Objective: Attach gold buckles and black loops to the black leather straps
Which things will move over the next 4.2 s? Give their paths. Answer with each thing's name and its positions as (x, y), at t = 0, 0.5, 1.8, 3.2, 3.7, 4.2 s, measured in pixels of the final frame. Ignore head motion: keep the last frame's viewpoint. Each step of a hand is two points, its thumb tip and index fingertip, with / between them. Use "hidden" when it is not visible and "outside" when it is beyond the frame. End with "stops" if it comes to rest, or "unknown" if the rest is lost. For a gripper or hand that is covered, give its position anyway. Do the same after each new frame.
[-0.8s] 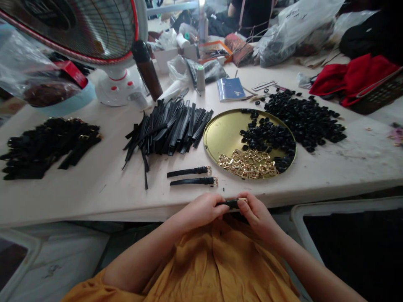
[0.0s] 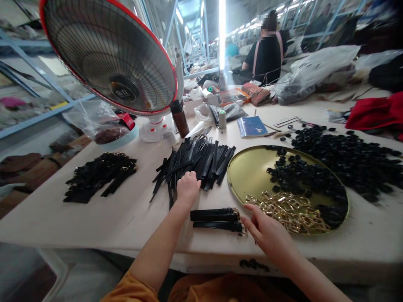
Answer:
black leather strap: hidden (205, 196) (272, 237) (266, 236) (256, 225) (250, 234)
small black loop: hidden hidden (291, 215) (280, 228) hidden hidden
left hand: (200, 181)/(195, 177) (203, 178)/(198, 177) (281, 238)/(286, 244) (270, 233)/(260, 218) (261, 215)/(263, 230) (272, 227)/(263, 234)
right hand: (243, 217)/(244, 208) (279, 228)/(273, 223) (294, 213)/(294, 211) (275, 234)/(275, 222) (285, 197)/(279, 193) (282, 200)/(285, 202)

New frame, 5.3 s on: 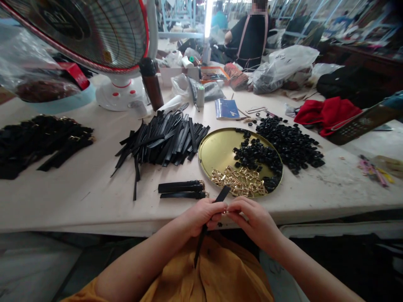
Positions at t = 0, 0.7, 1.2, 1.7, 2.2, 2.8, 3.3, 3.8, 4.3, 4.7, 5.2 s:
black leather strap: (208, 220) (222, 209) (222, 214) (223, 210) (219, 196) (222, 194) (219, 199) (220, 196) (221, 202) (222, 204) (221, 206)
gold buckle: (225, 211) (229, 203) (227, 216) (225, 211) hidden hidden hidden hidden hidden hidden (225, 205)
small black loop: hidden hidden hidden hidden (259, 171) (247, 177) (237, 192) (232, 188) (233, 197) (231, 201) (230, 204)
left hand: (232, 206)/(222, 212) (229, 212)/(229, 217) (230, 214)/(226, 224) (231, 214)/(225, 223) (226, 196)/(226, 201) (231, 191)/(229, 198) (226, 197)/(227, 201) (225, 195)/(224, 199) (227, 203)/(226, 211) (227, 204)/(229, 210) (224, 209)/(227, 194)
right hand: (228, 213)/(226, 215) (232, 202)/(231, 201) (233, 206)/(232, 215) (229, 207)/(230, 210) (261, 174)/(258, 174) (250, 177)/(246, 173) (240, 187)/(239, 188) (238, 187)/(235, 189) (235, 192)/(233, 195) (235, 198)/(232, 197) (233, 203)/(228, 202)

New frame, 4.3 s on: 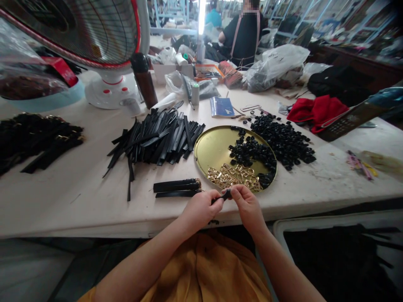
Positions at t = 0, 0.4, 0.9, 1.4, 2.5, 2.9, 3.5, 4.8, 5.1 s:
black leather strap: (217, 200) (218, 202) (217, 204) (215, 203) (222, 218) (220, 217) (220, 218) (212, 209) (183, 178)
gold buckle: hidden hidden (221, 201) (224, 203) (237, 211) (236, 212) (237, 216) (226, 207) (216, 197)
left hand: (223, 200)/(222, 208) (224, 202)/(225, 207) (221, 206)/(223, 191) (222, 204)/(217, 196) (223, 223)/(222, 223) (220, 222)/(219, 225) (220, 222)/(224, 221) (214, 211)/(211, 218) (186, 175)/(184, 179)
right hand: (231, 189)/(229, 192) (231, 195)/(228, 194) (229, 200)/(224, 199) (225, 203)/(222, 207) (228, 213)/(231, 210) (227, 212)/(229, 210) (226, 215)/(225, 214) (218, 206)/(215, 205) (196, 177)/(192, 176)

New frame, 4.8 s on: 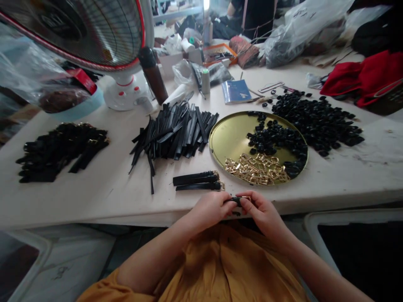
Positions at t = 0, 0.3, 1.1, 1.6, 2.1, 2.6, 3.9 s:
black leather strap: (232, 200) (199, 170) (191, 170) stops
black leather strap: hidden hidden (174, 146) (227, 232) (237, 205) (244, 154) (236, 201)
gold buckle: (247, 199) (235, 188) (211, 167) stops
small black loop: hidden hidden hidden hidden hidden (252, 155) (243, 120)
left hand: (234, 202)/(231, 209) (203, 168)/(201, 171) (185, 138)/(173, 138) (247, 212)/(249, 214) (247, 179)/(251, 175) (261, 155)/(255, 149) (250, 176)/(258, 178)
right hand: (239, 198)/(235, 197) (212, 168)/(208, 168) (235, 181)/(229, 177) (283, 153)/(279, 147) (281, 146)/(282, 147) (259, 150)/(256, 151) (272, 169)/(271, 164)

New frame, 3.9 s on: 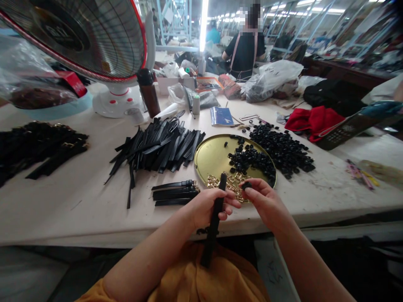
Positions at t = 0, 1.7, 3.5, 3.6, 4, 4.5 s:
black leather strap: (215, 218) (216, 201) hidden (226, 203) (222, 199) (219, 197)
gold buckle: hidden (233, 200) (233, 209) (235, 217) (226, 213) (225, 210)
left hand: (228, 194)/(235, 196) (222, 200)/(223, 205) unknown
right hand: (246, 189)/(247, 184) (234, 199)/(231, 195) (236, 217)/(230, 204) (239, 219)/(231, 206) (226, 220)/(223, 220) (224, 211)/(227, 205)

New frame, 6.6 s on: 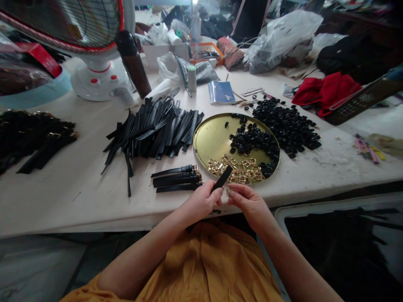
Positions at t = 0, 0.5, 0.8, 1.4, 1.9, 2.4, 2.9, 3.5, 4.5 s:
black leather strap: (216, 187) (222, 194) (225, 197) (225, 202) (219, 204) (221, 196) (223, 190) (221, 194) (218, 185)
gold buckle: (228, 191) (225, 191) (227, 199) (223, 203) (228, 202) (226, 197) (223, 190) hidden (221, 185)
left hand: (222, 192)/(223, 196) (226, 198)/(226, 200) (228, 201)/(224, 208) (231, 209)/(224, 214) (228, 202)/(225, 211) (224, 198)/(222, 206) (227, 194)/(224, 197) (229, 192)/(229, 195) (223, 188)/(226, 176)
right hand: (231, 193)/(228, 186) (227, 191)/(226, 189) (232, 192)/(229, 197) (229, 202)/(229, 205) (231, 201)/(229, 202) (230, 194)/(228, 197) (228, 192)/(229, 195) (262, 162)/(261, 163) (228, 182)/(226, 181)

